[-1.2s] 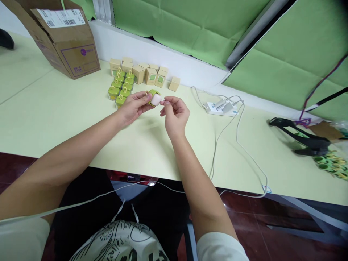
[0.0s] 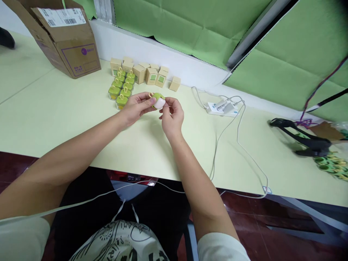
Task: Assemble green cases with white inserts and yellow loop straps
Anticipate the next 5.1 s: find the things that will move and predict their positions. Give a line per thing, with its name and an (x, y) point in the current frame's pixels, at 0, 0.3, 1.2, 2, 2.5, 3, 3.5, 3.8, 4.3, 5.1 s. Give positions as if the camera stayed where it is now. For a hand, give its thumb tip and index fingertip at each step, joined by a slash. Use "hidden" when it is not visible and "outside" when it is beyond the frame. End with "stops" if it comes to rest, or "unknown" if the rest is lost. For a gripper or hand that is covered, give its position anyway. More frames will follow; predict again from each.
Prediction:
green case top with white insert and yellow loop: (158, 100) (156, 98) (157, 102) (157, 103) (156, 107) (151, 104) (149, 107) (149, 108) (150, 108) (160, 108)
left hand: (159, 96)/(156, 98) (155, 92)/(153, 98) (159, 104)/(161, 95) (159, 99)/(162, 104) (157, 98)/(155, 109) (159, 103)/(153, 106) (160, 103)/(156, 104) (158, 98)/(155, 104) (156, 97)/(154, 103) (145, 109)/(151, 100)
right hand: (163, 101)/(162, 100) (152, 104)/(159, 97) (153, 109)/(156, 92) (151, 110)/(155, 94) (151, 113)/(154, 99) (154, 104)/(156, 106) (151, 105)/(153, 107) (152, 105)/(153, 106) (153, 104)/(154, 105) (165, 101)/(165, 107)

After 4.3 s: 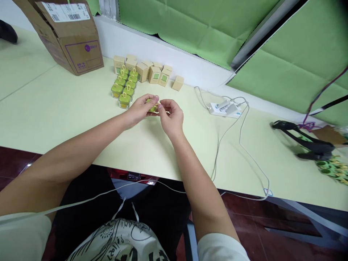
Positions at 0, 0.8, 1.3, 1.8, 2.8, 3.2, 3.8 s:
green case top with white insert and yellow loop: (153, 107) (163, 107) (160, 108) (158, 110) (157, 117) (130, 120) (111, 100)
clear plastic case base: hidden (148, 103) (152, 112) (154, 115) (156, 121) (129, 125) (111, 105)
left hand: (159, 96)/(157, 102) (148, 108)/(154, 99) (151, 118)/(156, 109) (156, 122)/(158, 111) (155, 113)/(153, 106) unknown
right hand: (156, 103)/(157, 104) (168, 101)/(168, 106) (165, 102)/(165, 106) (161, 104)/(160, 108) (158, 111)/(157, 113) (128, 117)/(130, 120) (111, 95)/(115, 99)

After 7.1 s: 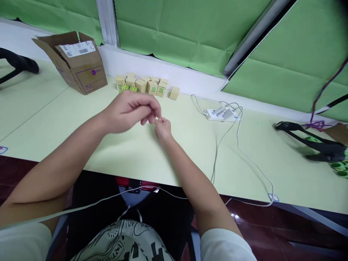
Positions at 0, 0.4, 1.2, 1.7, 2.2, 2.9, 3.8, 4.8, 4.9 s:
green case top: (126, 113) (126, 113) (129, 113) (139, 120) (146, 123) (154, 112) (157, 115) (146, 117) (145, 117)
clear plastic case base: (126, 118) (126, 118) (129, 118) (138, 125) (145, 127) (143, 125) (148, 114) stops
white insert: hidden hidden hidden hidden hidden hidden (151, 115) (142, 114) (142, 114)
yellow loop strap: hidden hidden hidden hidden (143, 118) (154, 107) (161, 114) hidden hidden
left hand: (150, 104)/(150, 109) (125, 105)/(129, 107) (129, 109)/(129, 107) (137, 118)/(141, 118) (143, 119)/(145, 119) (144, 117)/(146, 107) (145, 123)/(147, 120) (145, 115)/(145, 112) (144, 115)/(143, 113)
right hand: (152, 120)/(162, 124) (150, 121)/(160, 126) (144, 118)/(147, 123) (144, 121)/(147, 115) (138, 127)/(140, 119) (147, 112)/(153, 107) (153, 109)/(158, 110) (143, 116)/(144, 111) (142, 117)/(143, 111)

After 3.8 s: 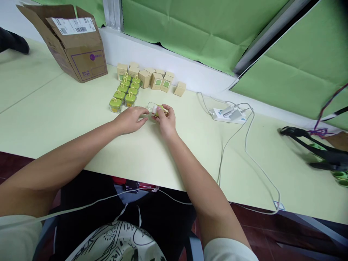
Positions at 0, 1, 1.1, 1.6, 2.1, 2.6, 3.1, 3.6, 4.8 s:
green case top: (160, 111) (149, 112) (149, 112) (147, 114) (146, 116) (145, 117) (148, 115) (148, 114) (161, 110)
white insert: (155, 110) (145, 108) (145, 109) (147, 110) (146, 111) (145, 111) (144, 112) (143, 109) (142, 117)
yellow loop strap: (165, 110) hidden hidden hidden hidden hidden hidden (155, 114) (167, 112)
left hand: (148, 118)/(149, 115) (149, 110)/(148, 106) (148, 109)/(146, 107) (152, 110)/(150, 109) (144, 112)/(147, 112) (143, 113)/(145, 114) (151, 115)/(149, 111) (151, 106)/(147, 104) (148, 124)/(148, 112)
right hand: (157, 103)/(162, 106) (147, 110)/(147, 105) (145, 110)/(147, 105) (141, 116)/(146, 108) (138, 119)/(145, 111) (135, 122)/(143, 114) (139, 119)/(148, 111) (142, 117)/(149, 109) (157, 108)/(163, 106)

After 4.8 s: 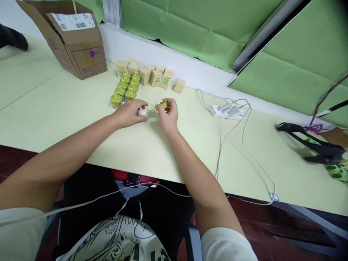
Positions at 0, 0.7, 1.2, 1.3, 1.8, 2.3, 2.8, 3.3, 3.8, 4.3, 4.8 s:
green case top: (161, 106) (156, 105) (146, 105) (145, 99) (148, 102) (148, 105) (146, 104) (146, 105) (146, 103) (150, 106) (158, 107)
yellow loop strap: (167, 108) (162, 111) (154, 103) (152, 105) (155, 106) (152, 105) (151, 108) (147, 108) (143, 107) (140, 106) (146, 105)
left hand: (148, 120)/(148, 108) (149, 115)/(152, 103) (149, 110)/(149, 106) (149, 107)/(147, 104) (152, 103)/(148, 108) (151, 105)/(149, 108) (150, 104)/(148, 106) (151, 106)/(149, 105) (150, 104)/(145, 103) (151, 110)/(146, 109) (142, 107)/(142, 104)
right hand: (156, 104)/(162, 102) (151, 103)/(159, 103) (146, 107)/(153, 102) (147, 106)/(153, 103) (149, 104)/(152, 106) (149, 105)/(151, 107) (150, 103)/(150, 104) (148, 106)/(148, 105) (147, 102)/(150, 104) (142, 107)/(146, 103) (149, 106)/(160, 105)

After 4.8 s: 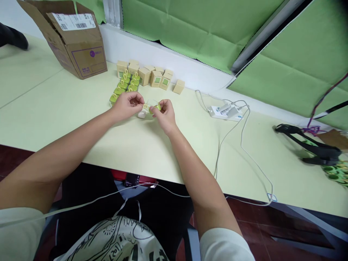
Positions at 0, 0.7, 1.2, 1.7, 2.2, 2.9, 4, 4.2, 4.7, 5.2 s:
green case top: (158, 107) (153, 116) (157, 117) (157, 119) (157, 118) (155, 119) hidden hidden hidden hidden
yellow loop strap: (146, 106) (148, 112) (146, 119) (145, 120) (147, 122) (147, 110) stops
left hand: (142, 108)/(141, 105) (146, 111)/(145, 108) (145, 120)/(146, 120) (145, 123)/(148, 124) (146, 123)/(148, 125) (147, 111)/(153, 107) (150, 110)/(150, 107) (150, 110)/(150, 107) (148, 108)/(150, 108) (152, 109)/(154, 107)
right hand: (149, 106)/(160, 105) (149, 119)/(154, 119) (153, 117)/(156, 118) (157, 115)/(158, 117) (157, 114)/(157, 117) (155, 110)/(155, 115) (149, 110)/(153, 113) (149, 110)/(151, 113) (150, 107)/(150, 111) (150, 106)/(152, 108)

